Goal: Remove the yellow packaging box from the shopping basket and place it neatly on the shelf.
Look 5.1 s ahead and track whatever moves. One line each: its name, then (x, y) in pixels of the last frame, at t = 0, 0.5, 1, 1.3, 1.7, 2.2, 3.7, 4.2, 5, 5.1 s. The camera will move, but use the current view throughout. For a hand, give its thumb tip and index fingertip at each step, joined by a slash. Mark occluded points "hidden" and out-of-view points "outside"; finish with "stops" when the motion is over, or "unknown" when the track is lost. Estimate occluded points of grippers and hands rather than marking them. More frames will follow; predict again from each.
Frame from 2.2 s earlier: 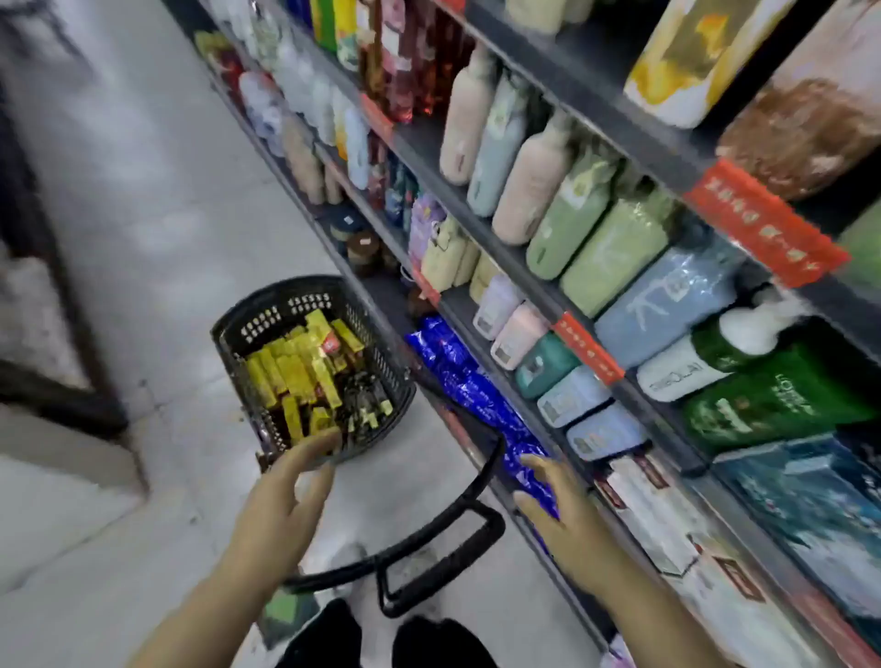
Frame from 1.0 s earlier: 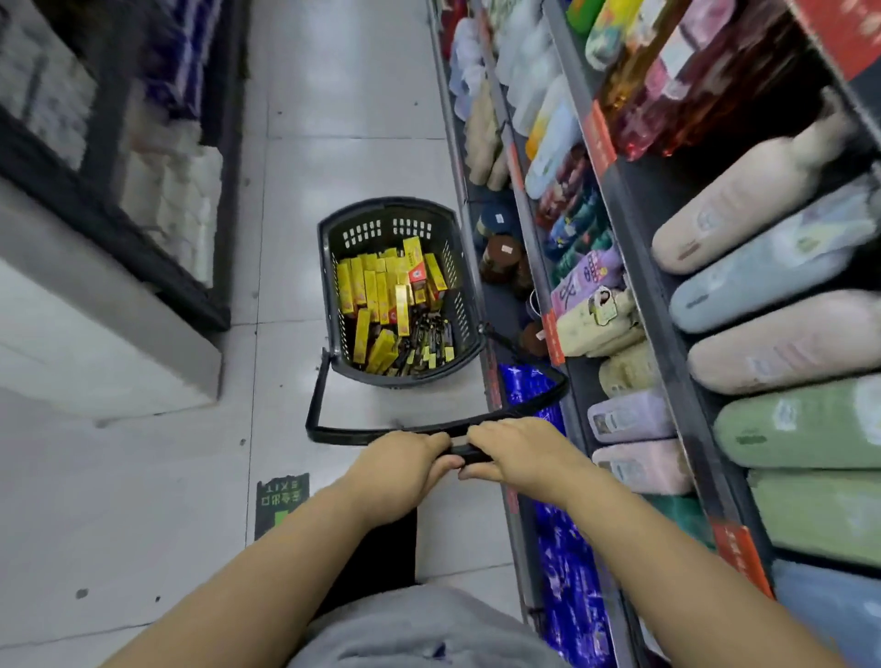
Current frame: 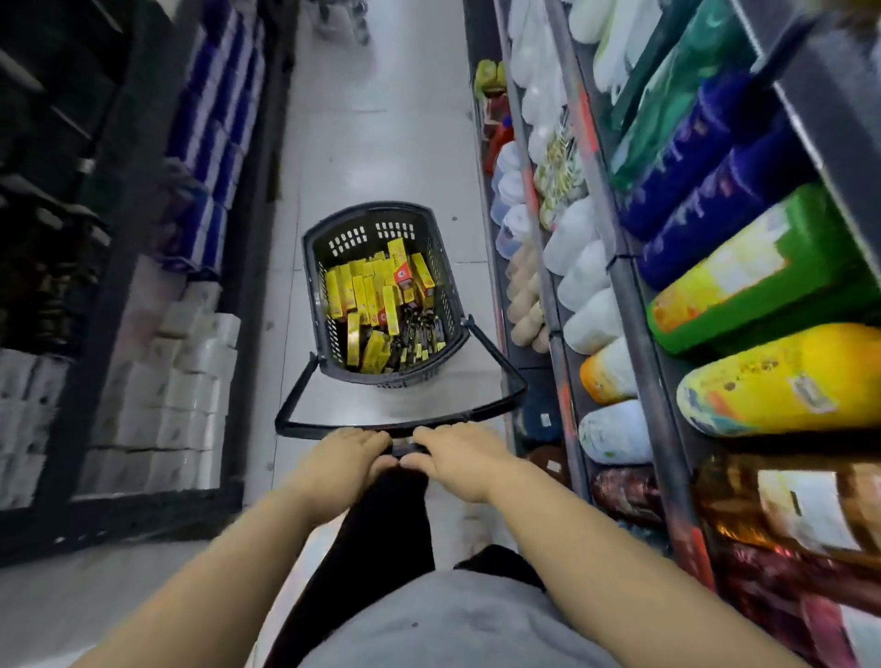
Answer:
black shopping basket: (384, 295) (323, 121) outside outside outside outside outside outside outside outside
left hand: (396, 450)/(382, 450) (327, 229)/(319, 239) (318, 52)/(310, 74) outside/(316, 0) outside outside outside outside outside outside
right hand: (399, 453)/(419, 442) (324, 229)/(347, 239) (314, 55)/(333, 77) outside/(344, 5) outside outside outside outside outside outside

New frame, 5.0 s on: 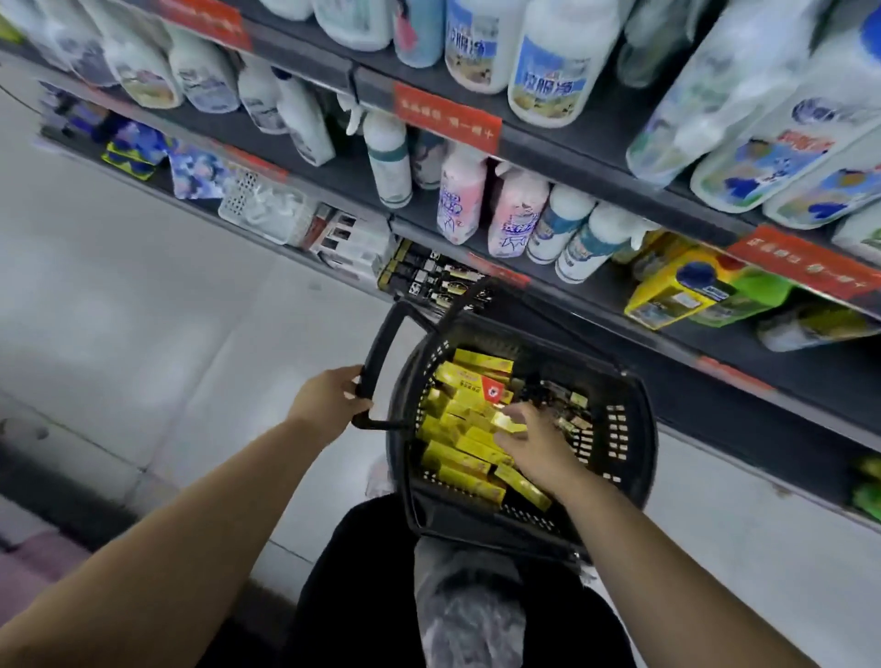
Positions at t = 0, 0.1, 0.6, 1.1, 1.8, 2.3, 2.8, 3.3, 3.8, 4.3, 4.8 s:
black shopping basket: (523, 434) (532, 436) (551, 447) stops
yellow shoe cream box: (475, 388) (475, 388) (504, 397) (519, 394) (495, 421) (488, 417) (498, 425) (499, 426) (485, 413) (439, 394) (402, 380)
yellow shoe cream box: hidden hidden hidden hidden hidden (540, 425) (518, 429) (514, 420) (499, 410) (455, 390) (420, 375)
yellow shoe cream box: hidden hidden hidden hidden (529, 478) (529, 478) (529, 478) (529, 478) (525, 459) (509, 455) (484, 447)
left hand: (368, 403)/(366, 369) (377, 402)/(367, 356) (485, 414)/(491, 395) (493, 390)/(490, 395) (504, 413)/(493, 398) (496, 395)/(491, 390) (513, 413)/(507, 401) (519, 425)/(512, 402) (505, 415)/(485, 388) (462, 395)/(456, 379) (425, 375)/(412, 362)
right hand: (493, 433)/(498, 412) (500, 429)/(504, 410) (505, 408)/(510, 382) (518, 394)/(511, 394) (530, 428)/(523, 427) (540, 426)/(544, 414) (524, 421)/(523, 421) (522, 421)/(520, 410) (515, 454)/(523, 429) (513, 434)/(510, 414) (491, 405)/(508, 383)

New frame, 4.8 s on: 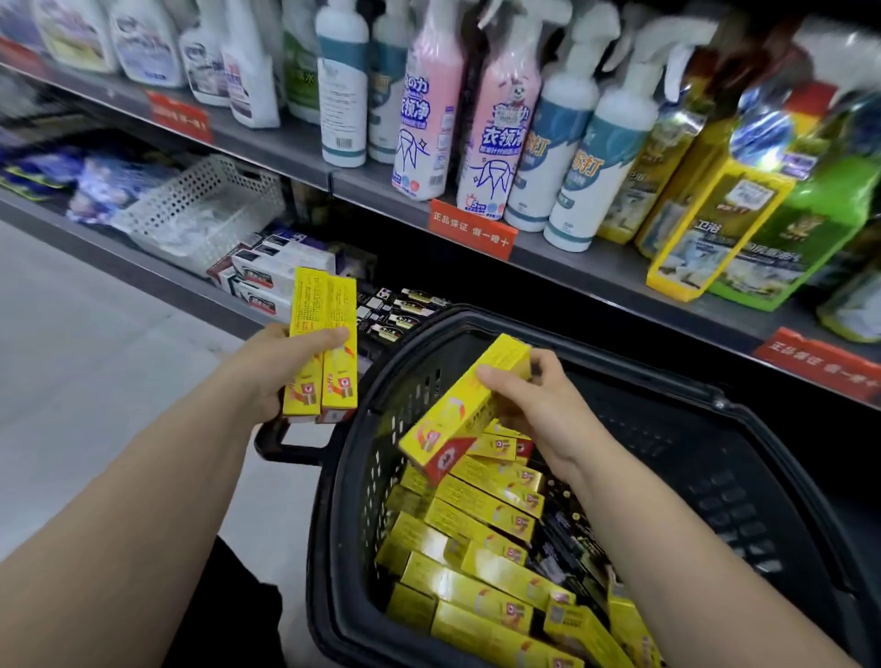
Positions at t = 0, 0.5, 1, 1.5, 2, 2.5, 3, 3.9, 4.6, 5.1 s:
yellow shoe cream box: (306, 343) (412, 384) (371, 349) (392, 332) (388, 320) (409, 335) (411, 342) (422, 344) (504, 339) (477, 360)
yellow shoe cream box: (340, 347) (446, 383) (397, 348) (415, 336) (409, 323) (429, 340) (454, 362) (475, 374) stops
yellow shoe cream box: (465, 406) (550, 357) (493, 340) (471, 380) (479, 374) (470, 388) stops
left hand: (350, 331)/(330, 336) (448, 367)/(445, 374) (408, 341)/(395, 349) (423, 335)/(407, 334) (412, 323)/(406, 320) (433, 339)/(426, 335) (436, 328)/(429, 350) (436, 345)/(428, 339) (436, 340)/(435, 330) (435, 356)/(440, 345)
right hand: (471, 372)/(497, 357) (585, 330)/(584, 341) (504, 318)/(521, 323) (492, 385)/(510, 369) (500, 385)/(499, 350) (445, 365)/(459, 315) (465, 360)/(466, 337) (487, 403)/(490, 369) (514, 343)/(518, 326) (487, 376)/(488, 355)

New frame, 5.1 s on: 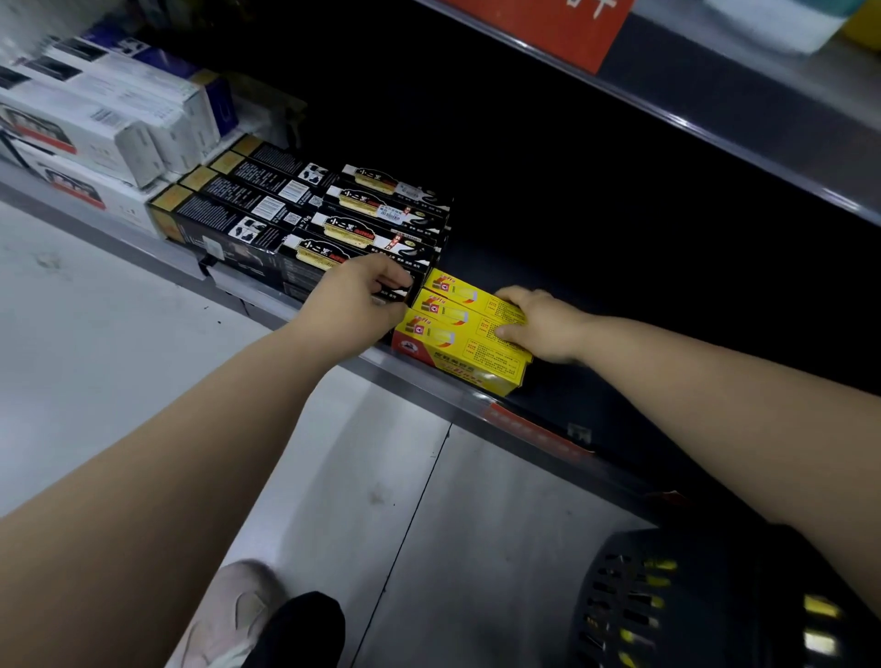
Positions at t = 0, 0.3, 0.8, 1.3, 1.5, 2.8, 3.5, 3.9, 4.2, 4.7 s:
left hand: (402, 299)/(411, 278) (401, 298)/(414, 279) (551, 348)/(582, 340) outside outside outside outside outside outside outside
right hand: (492, 326)/(492, 287) (493, 328)/(488, 290) (616, 362)/(597, 327) outside outside outside outside outside outside outside

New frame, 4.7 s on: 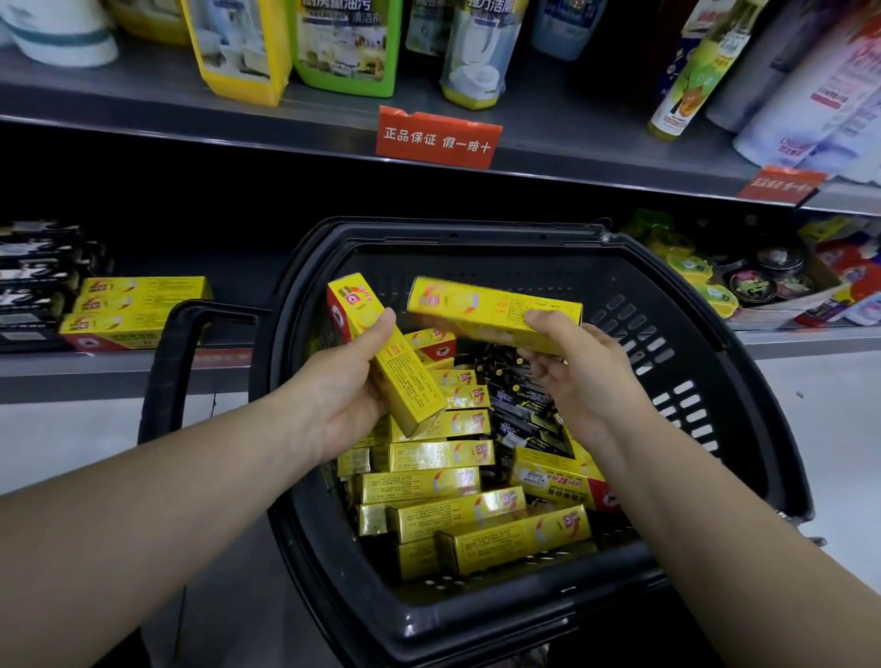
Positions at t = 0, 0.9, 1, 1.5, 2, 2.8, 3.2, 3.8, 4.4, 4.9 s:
yellow shoe cream box: (385, 353) (404, 398) (404, 398) (405, 360) (182, 281) outside outside (18, 278) (27, 293) (39, 267)
yellow shoe cream box: (494, 313) (446, 416) (447, 415) (452, 377) (254, 305) outside (30, 292) (75, 264) (150, 257) (151, 255)
yellow shoe cream box: (564, 481) (560, 482) (557, 476) (488, 380) (309, 310) (127, 226) (142, 270) (145, 267) stops
left hand: (398, 315)/(413, 337) (441, 394)/(441, 375) (442, 394)/(440, 375) (446, 353)/(445, 337) (245, 263)/(261, 268) outside outside/(9, 268) (27, 251)/(53, 250) (40, 267)/(41, 275) (44, 244)/(53, 257)
right hand: (525, 318)/(540, 321) (549, 486)/(542, 457) (534, 472)/(547, 453) (474, 308)/(487, 313) (321, 202)/(340, 196) (161, 220)/(184, 205) (182, 274)/(187, 266) (51, 296)/(59, 262) (163, 262)/(154, 243) (54, 287)/(44, 266)

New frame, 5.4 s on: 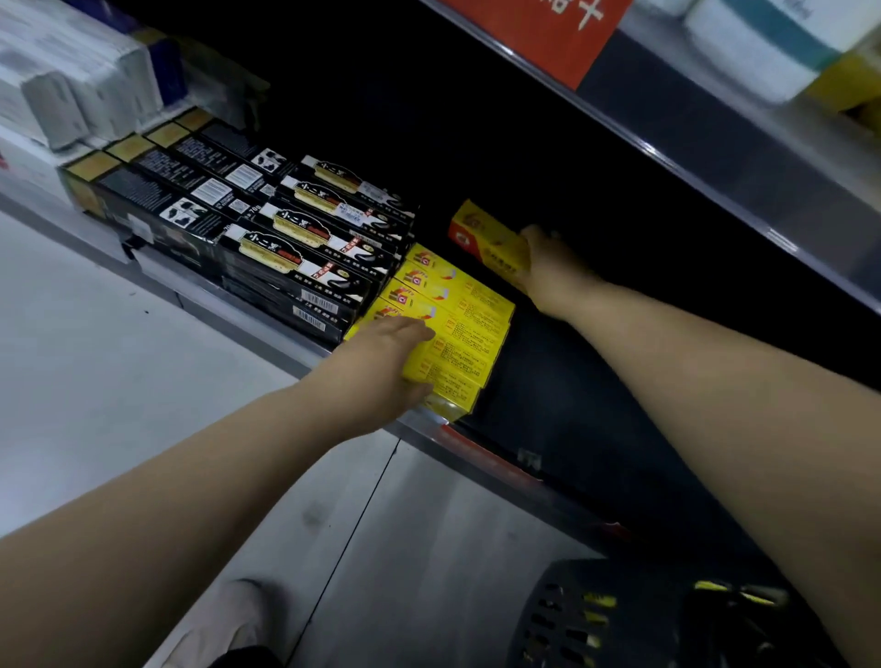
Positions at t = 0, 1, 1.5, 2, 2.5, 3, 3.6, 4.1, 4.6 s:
yellow shoe cream box: (496, 247) (483, 264) (477, 272) stops
left hand: (434, 381)/(439, 317) (652, 404)/(680, 376) outside outside outside outside outside outside outside
right hand: (516, 269)/(522, 238) (726, 427)/(694, 385) outside outside outside outside outside outside outside

